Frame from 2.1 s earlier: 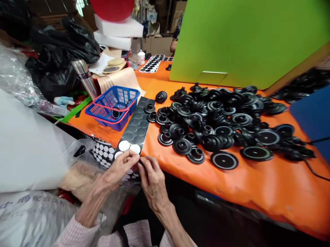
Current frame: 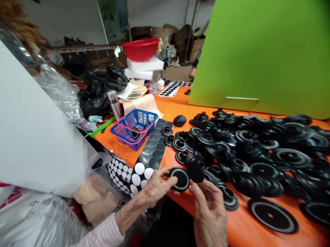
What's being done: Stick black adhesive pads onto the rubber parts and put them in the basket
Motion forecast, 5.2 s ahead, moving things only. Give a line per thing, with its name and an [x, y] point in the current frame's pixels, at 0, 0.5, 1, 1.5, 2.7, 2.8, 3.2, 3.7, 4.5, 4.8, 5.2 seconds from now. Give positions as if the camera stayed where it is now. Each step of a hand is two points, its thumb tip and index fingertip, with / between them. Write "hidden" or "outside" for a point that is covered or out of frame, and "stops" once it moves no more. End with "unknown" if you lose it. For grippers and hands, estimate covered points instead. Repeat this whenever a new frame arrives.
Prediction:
round black rubber part: [179, 179] [134, 122] [139, 126] stops
round black rubber part: [179, 144] [179, 144] [181, 141] [177, 179] [178, 198] [178, 198] [175, 196] [169, 193] [131, 135] stops
round black adhesive pad: [195, 174] [146, 125] [184, 192] [195, 200] [179, 199] [179, 199] [176, 198] [168, 193] hidden hidden hidden
round black adhesive pad: hidden hidden hidden hidden hidden hidden hidden hidden [152, 167] [150, 168] [159, 167]
left hand: [183, 179]/[181, 172] [139, 119]/[137, 112] [184, 142]/[182, 138] [178, 178]/[182, 177] [179, 207]/[184, 191] [179, 203]/[183, 190] [177, 199]/[179, 189] [168, 188]/[171, 182] [144, 164]/[143, 165] [144, 170]/[144, 169] [141, 167]/[139, 167]
right hand: [194, 185]/[201, 183] [153, 129]/[154, 130] [192, 197]/[190, 201] [206, 203]/[201, 204] [190, 202]/[187, 207] [190, 202]/[188, 207] [186, 204]/[184, 208] [173, 190]/[175, 194] [151, 175]/[149, 168] [145, 167]/[146, 163] [163, 169]/[157, 171]

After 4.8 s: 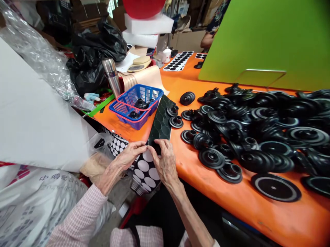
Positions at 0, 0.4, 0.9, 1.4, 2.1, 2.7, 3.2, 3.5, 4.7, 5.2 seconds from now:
round black rubber part: [212, 157] [212, 157] [212, 157] [207, 159] [198, 173] [199, 175] [196, 174] [192, 173] [141, 104] [141, 104]
round black adhesive pad: [156, 147] [166, 145] [197, 172] [227, 192] [203, 177] [200, 175] [197, 175] [193, 175] hidden hidden
left hand: [150, 148]/[150, 148] [146, 145]/[144, 146] [188, 164]/[185, 159] [210, 156]/[204, 150] [200, 180]/[201, 165] [203, 183]/[204, 167] [199, 176]/[199, 167] [195, 174]/[193, 164] [157, 153]/[157, 150] [157, 151]/[159, 145]
right hand: [150, 146]/[151, 142] [170, 147]/[164, 149] [208, 174]/[202, 177] [241, 199]/[232, 192] [219, 180]/[213, 184] [213, 178]/[208, 182] [208, 178]/[206, 181] [201, 176]/[201, 180] [162, 155]/[162, 147] [164, 150]/[161, 149]

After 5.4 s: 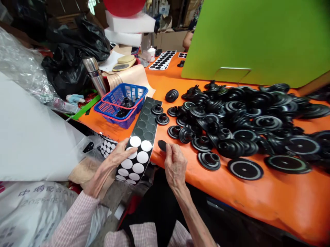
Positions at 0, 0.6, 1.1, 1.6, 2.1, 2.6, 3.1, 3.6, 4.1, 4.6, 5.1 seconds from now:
round black rubber part: [209, 160] [209, 160] [199, 157] [184, 164] [186, 168] [185, 167] [178, 167] [144, 111] [126, 95] stops
round black adhesive pad: [162, 145] [213, 174] [228, 192] [201, 174] [188, 169] [187, 169] [180, 169] [143, 109] hidden hidden hidden
round black adhesive pad: hidden hidden hidden hidden hidden hidden hidden hidden [148, 139] [146, 139] [157, 143]
left hand: [139, 147]/[136, 141] [194, 158]/[191, 153] [205, 152]/[198, 149] [189, 170]/[189, 155] [190, 177]/[191, 162] [189, 172]/[192, 162] [182, 166]/[181, 158] [143, 107]/[139, 100] [138, 139]/[134, 135] [139, 139]/[140, 138] [144, 140]/[140, 142]
right hand: [167, 146]/[162, 152] [222, 177]/[218, 182] [239, 199]/[231, 189] [213, 175]/[207, 178] [200, 171]/[194, 174] [198, 171]/[195, 174] [188, 170]/[187, 171] [153, 104]/[153, 111] [150, 149]/[147, 143] [140, 138]/[141, 135] [162, 147]/[155, 146]

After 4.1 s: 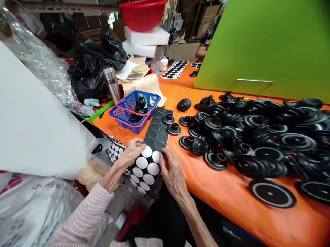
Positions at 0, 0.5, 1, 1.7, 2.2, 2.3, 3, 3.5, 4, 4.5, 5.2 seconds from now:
long black adhesive pad sheet: [154, 147] [156, 140] [157, 142] [157, 142] [157, 142] [157, 142] [157, 142] [157, 142] [157, 142] [157, 142] [156, 146]
round black rubber part: [200, 147] [200, 147] [200, 147] [200, 141] [191, 157] [191, 163] [198, 181] [196, 180] [191, 178] [178, 168] [133, 105]
round black adhesive pad: [160, 147] [158, 147] [171, 153] [224, 191] [215, 191] [217, 191] [203, 184] [200, 183] [195, 181] [180, 168] hidden
left hand: [150, 146]/[146, 142] [152, 146]/[152, 145] [157, 148]/[153, 149] [210, 152]/[213, 147] [196, 153]/[200, 157] [200, 164]/[201, 163] [205, 192]/[208, 175] [202, 193]/[207, 175] [199, 181]/[197, 171] [181, 163]/[181, 157] unknown
right hand: [162, 157]/[159, 151] [153, 146]/[153, 142] [176, 157]/[168, 156] [242, 196]/[233, 194] [230, 196]/[232, 190] [231, 195]/[230, 195] [217, 188]/[211, 190] [214, 187]/[209, 189] [206, 185]/[205, 187] [187, 165]/[188, 173] [163, 159]/[163, 151]

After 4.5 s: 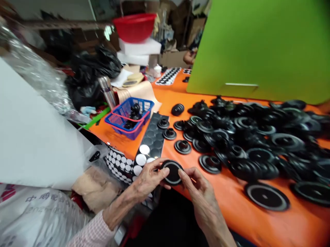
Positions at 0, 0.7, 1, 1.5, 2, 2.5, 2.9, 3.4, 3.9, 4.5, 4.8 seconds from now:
round black rubber part: [172, 172] [126, 111] stops
round black rubber part: [183, 146] [183, 146] [183, 146] [183, 146] [183, 146] [186, 154] [183, 173] [185, 181] [186, 181] [182, 180] [177, 176]
round black adhesive pad: hidden [156, 158] [158, 159] [172, 159] [185, 174] [206, 193] [204, 191] [188, 184] [187, 183] [183, 182] [178, 177]
right hand: [178, 169]/[180, 177] [156, 164]/[157, 155] [155, 160]/[157, 156] [176, 160]/[171, 166] [194, 175]/[190, 179] [217, 197]/[213, 195] [214, 193]/[213, 196] [201, 185]/[196, 189] [200, 185]/[196, 189] [194, 185]/[193, 188] [188, 182]/[192, 182]

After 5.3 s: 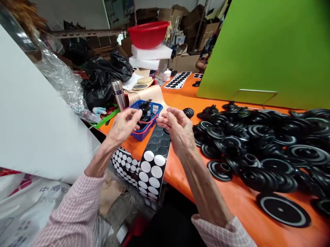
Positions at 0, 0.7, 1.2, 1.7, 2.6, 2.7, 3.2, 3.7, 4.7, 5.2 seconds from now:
long black adhesive pad sheet: [155, 153] [159, 151] [159, 157] [162, 158] stops
round black rubber part: [145, 108] [140, 114] hidden hidden hidden hidden hidden hidden hidden hidden
round black rubber part: [181, 142] [181, 142] [181, 142] [181, 142] [194, 173] [196, 177] [198, 185] [197, 185] [185, 180] [144, 104]
round black adhesive pad: hidden [161, 156] [171, 163] [201, 172] [214, 194] [210, 191] [198, 186] [196, 186] [185, 180] [144, 104]
left hand: [147, 119]/[145, 120] [155, 157]/[152, 158] [158, 155]/[154, 158] [184, 153]/[183, 148] [194, 173]/[195, 164] [196, 179]/[196, 168] [198, 192]/[202, 177] [197, 192]/[202, 179] [187, 183]/[188, 174] [148, 111]/[146, 109]
right hand: [167, 116]/[167, 118] [156, 153]/[157, 150] [175, 163]/[169, 165] [207, 174]/[203, 179] [225, 195]/[221, 200] [222, 193]/[218, 196] [210, 189]/[205, 191] [208, 189]/[204, 192] [195, 185]/[198, 185] [169, 115]/[168, 116]

